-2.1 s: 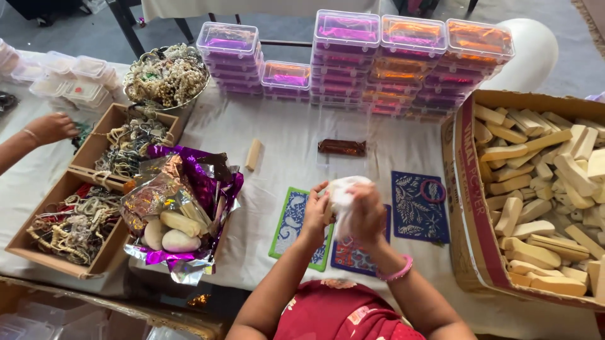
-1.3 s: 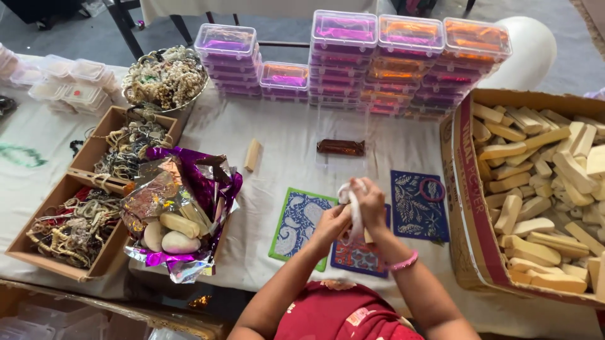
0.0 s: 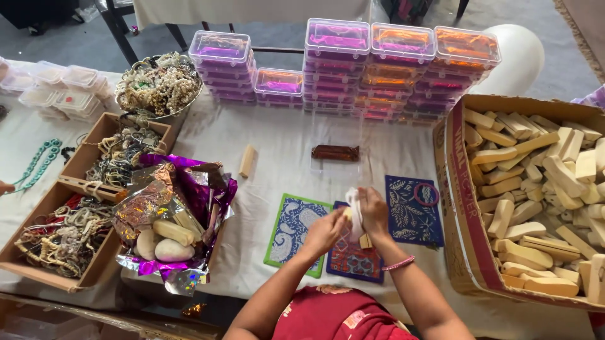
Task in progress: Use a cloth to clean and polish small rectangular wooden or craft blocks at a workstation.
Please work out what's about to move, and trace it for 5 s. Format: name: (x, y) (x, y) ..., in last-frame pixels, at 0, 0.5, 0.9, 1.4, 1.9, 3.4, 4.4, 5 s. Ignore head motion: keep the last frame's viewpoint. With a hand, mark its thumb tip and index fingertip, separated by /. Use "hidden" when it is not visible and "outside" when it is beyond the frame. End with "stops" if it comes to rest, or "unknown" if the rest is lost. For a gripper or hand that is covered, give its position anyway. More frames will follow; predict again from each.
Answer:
white cloth: (354, 210) (347, 207) (359, 207) (343, 204) (329, 172) (349, 216) (359, 192) (333, 210)
grooved pale wooden block: (348, 214) (310, 218) stops
flat pale wooden block: (365, 241) (365, 241) hidden hidden hidden (317, 210) (345, 213) (306, 205)
left hand: (342, 216)/(345, 213) (345, 222)/(344, 212) (349, 238)/(353, 228) (349, 215)/(354, 214) (324, 191)/(332, 184) (328, 223)/(317, 206) (348, 207)/(354, 212) (305, 201)/(313, 199)
right hand: (357, 194)/(356, 194) (351, 210)/(354, 199) (360, 212)/(361, 204) (349, 207)/(350, 193) (324, 197)/(325, 190) (352, 201)/(354, 202) (365, 176)/(358, 181) (327, 214)/(333, 197)

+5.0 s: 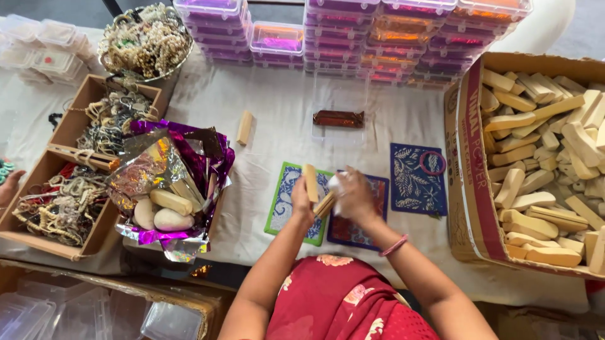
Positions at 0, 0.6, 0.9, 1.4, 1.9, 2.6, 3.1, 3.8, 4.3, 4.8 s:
white cloth: (337, 187) (330, 192) (335, 177) (339, 198) (339, 198) (335, 187) (319, 203) (351, 194) (350, 194) (340, 208)
grooved pale wooden block: (324, 204) (310, 178) (316, 182) (328, 189) (335, 192) (311, 190) (298, 189) (328, 193) (355, 196) (337, 197)
flat pale wooden block: (310, 183) (312, 186) (315, 184) (321, 181) (323, 185) hidden hidden hidden hidden hidden
left hand: (308, 177)/(317, 175) (311, 179)/(321, 175) (329, 183)/(342, 176) (333, 185)/(337, 176) (318, 175)/(339, 173) (333, 177)/(351, 177) (306, 170)/(329, 178) (347, 201)/(346, 191) (348, 181)/(336, 164) (325, 166)/(311, 151)
right hand: (331, 191)/(338, 173) (327, 209)/(325, 195) (332, 190)/(331, 174) (342, 183)/(343, 176) (338, 184)/(342, 175) (330, 177)/(338, 153) (327, 208)/(322, 199) (348, 167)/(341, 169) (362, 176)/(357, 163) (337, 194)/(339, 172)

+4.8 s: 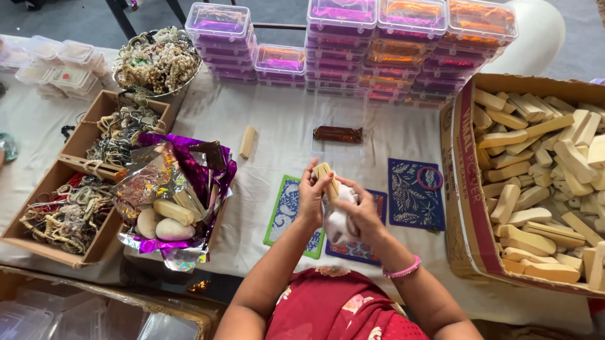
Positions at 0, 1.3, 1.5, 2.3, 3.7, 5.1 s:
white cloth: (339, 215) (366, 186) (359, 187) (338, 205) (330, 221) (364, 177)
grooved pale wooden block: (327, 180) (349, 195) (341, 188) (327, 194) (315, 183) (360, 177)
left hand: (326, 174)/(312, 160) (340, 195)/(353, 189) (334, 189)/(346, 187) (333, 184)/(331, 168) (305, 173)/(307, 163) (354, 192)/(358, 178)
right hand: (337, 201)/(339, 180) (377, 162)/(373, 161) (366, 176)/(366, 168) (337, 200)/(336, 186) (325, 208)/(330, 192) (378, 165)/(364, 162)

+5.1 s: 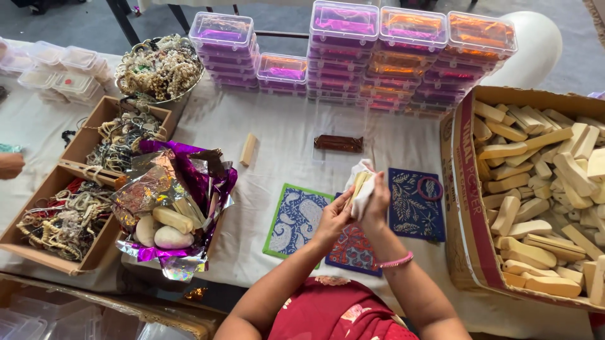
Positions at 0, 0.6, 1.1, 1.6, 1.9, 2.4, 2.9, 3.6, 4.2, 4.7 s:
white cloth: (362, 187) (359, 197) (337, 206) (324, 201) (347, 194) (345, 201) (356, 218) (360, 189) (340, 221) (360, 198)
grooved pale wooden block: (358, 187) (348, 202) (321, 192) (325, 175) (332, 199) (338, 201) (348, 196) (353, 194) (328, 192) hidden
left hand: (352, 202)/(356, 188) (341, 202)/(338, 190) (323, 184)/(320, 177) (313, 182)/(322, 176) (326, 186)/(331, 176) (338, 189)/(344, 181) (348, 197)/(351, 187) (349, 195)/(353, 184) (322, 190)/(309, 176) (335, 209)/(331, 200)
right hand: (375, 175)/(362, 172) (358, 182)/(354, 183) (333, 203)/(332, 191) (318, 214)/(316, 198) (348, 178)/(349, 171) (352, 179)/(347, 172) (357, 176)/(340, 184) (372, 171)/(362, 168) (336, 205)/(335, 189) (334, 208)/(333, 199)

